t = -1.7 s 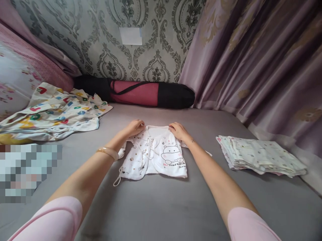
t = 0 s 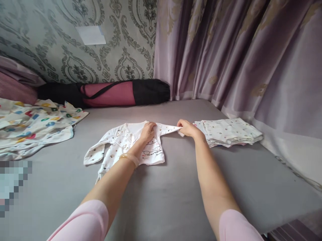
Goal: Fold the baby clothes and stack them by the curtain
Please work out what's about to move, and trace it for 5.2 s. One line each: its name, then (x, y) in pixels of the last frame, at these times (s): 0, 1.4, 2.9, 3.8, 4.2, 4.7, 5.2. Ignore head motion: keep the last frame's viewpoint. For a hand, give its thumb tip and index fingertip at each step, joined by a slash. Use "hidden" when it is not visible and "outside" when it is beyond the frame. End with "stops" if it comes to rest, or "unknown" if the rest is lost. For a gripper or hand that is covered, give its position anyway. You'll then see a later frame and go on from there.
left hand: (151, 129)/(157, 126) (160, 130)/(159, 125) (147, 123)/(149, 119) (97, 142)/(94, 147) (95, 154)/(89, 153) (76, 141)/(83, 136) (77, 143)/(72, 145)
right hand: (183, 131)/(177, 128) (183, 124)/(184, 122) (155, 132)/(155, 125) (137, 132)/(142, 125) (129, 127)/(128, 126) (112, 134)/(116, 128) (111, 138)/(113, 129)

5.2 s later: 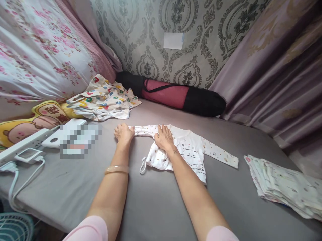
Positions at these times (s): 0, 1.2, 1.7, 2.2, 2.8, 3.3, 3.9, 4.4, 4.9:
left hand: (131, 126)/(127, 126) (141, 123)/(140, 120) (139, 126)/(139, 124) (165, 134)/(165, 135) (167, 161)/(166, 159) (163, 158)/(163, 158) (176, 156)/(175, 159) (181, 168)/(181, 173) (159, 168)/(153, 169)
right hand: (157, 134)/(159, 126) (152, 133)/(158, 126) (154, 131)/(158, 126) (181, 142)/(177, 141) (174, 166)/(174, 165) (180, 167)/(175, 166) (187, 146)/(185, 145) (179, 151)/(177, 149) (170, 169)/(168, 165)

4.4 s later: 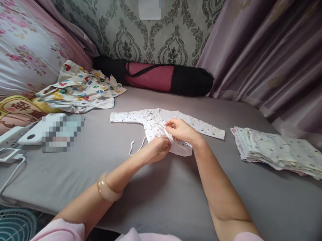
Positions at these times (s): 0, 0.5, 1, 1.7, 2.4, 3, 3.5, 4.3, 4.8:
left hand: (168, 145)/(169, 150) (147, 148)/(142, 149) (161, 147)/(152, 139) (141, 146)/(143, 146) (145, 142)/(145, 145) (145, 143)/(148, 144) (146, 139)/(146, 142) (157, 135)/(151, 122) (153, 135)/(157, 128)
right hand: (166, 129)/(164, 128) (158, 148)/(157, 145) (162, 143)/(161, 142) (162, 146)/(154, 144) (163, 118)/(163, 120) (165, 115)/(165, 113) (163, 113)/(163, 113) (151, 116)/(154, 110) (160, 136)/(162, 136)

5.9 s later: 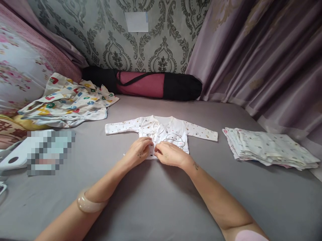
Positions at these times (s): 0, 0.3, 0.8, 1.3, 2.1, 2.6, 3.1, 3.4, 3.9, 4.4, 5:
left hand: (146, 147)/(154, 147) (155, 130)/(155, 133) (164, 126)/(161, 123) (162, 125)/(162, 125) (161, 123)/(161, 125) (170, 141)/(170, 141) (165, 145)/(165, 136) (164, 146)/(165, 136) (165, 147)/(165, 136) (165, 147)/(166, 137) (186, 161)/(185, 159)
right hand: (157, 153)/(157, 157) (159, 158)/(158, 161) (158, 159)/(158, 160) (163, 156)/(158, 155) (157, 156)/(151, 157) (158, 170)/(154, 165) (185, 163)/(183, 151) (184, 160)/(183, 150) (192, 160)/(184, 158) (189, 165)/(184, 167) (189, 136)/(182, 137)

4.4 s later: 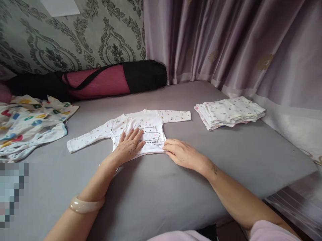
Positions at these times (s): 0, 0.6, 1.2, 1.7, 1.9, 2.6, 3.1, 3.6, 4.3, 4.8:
left hand: (143, 142)/(143, 131) (165, 148)/(164, 147) (155, 137)/(154, 140) (162, 148)/(165, 149) (164, 150)/(167, 152) (160, 147)/(149, 137) (137, 144)/(137, 143) (136, 148)/(137, 147) (100, 136)/(100, 142) (72, 142)/(66, 146)
right hand: (168, 150)/(164, 154) (164, 123)/(159, 126) (162, 122)/(160, 124) (165, 122)/(160, 125) (165, 122)/(160, 126) (151, 135)/(151, 125) (142, 124)/(145, 116) (135, 128)/(135, 120) (122, 147)/(123, 134) (113, 129)/(116, 121)

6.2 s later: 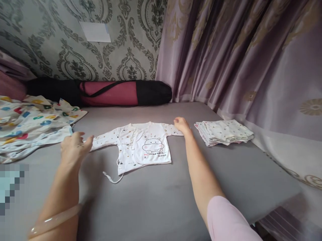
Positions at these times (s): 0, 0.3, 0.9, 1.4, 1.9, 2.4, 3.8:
left hand: (93, 136)/(86, 135) (135, 135)/(132, 132) (163, 135)/(162, 126) (165, 138)/(162, 127) (163, 137)/(161, 128) (135, 122)/(139, 126) (132, 133)/(134, 128)
right hand: (174, 121)/(174, 120) (189, 131)/(188, 128) (187, 122)/(187, 121) (179, 111)/(178, 110) (161, 116)/(160, 113) (148, 123)/(146, 120) (152, 132)/(156, 125)

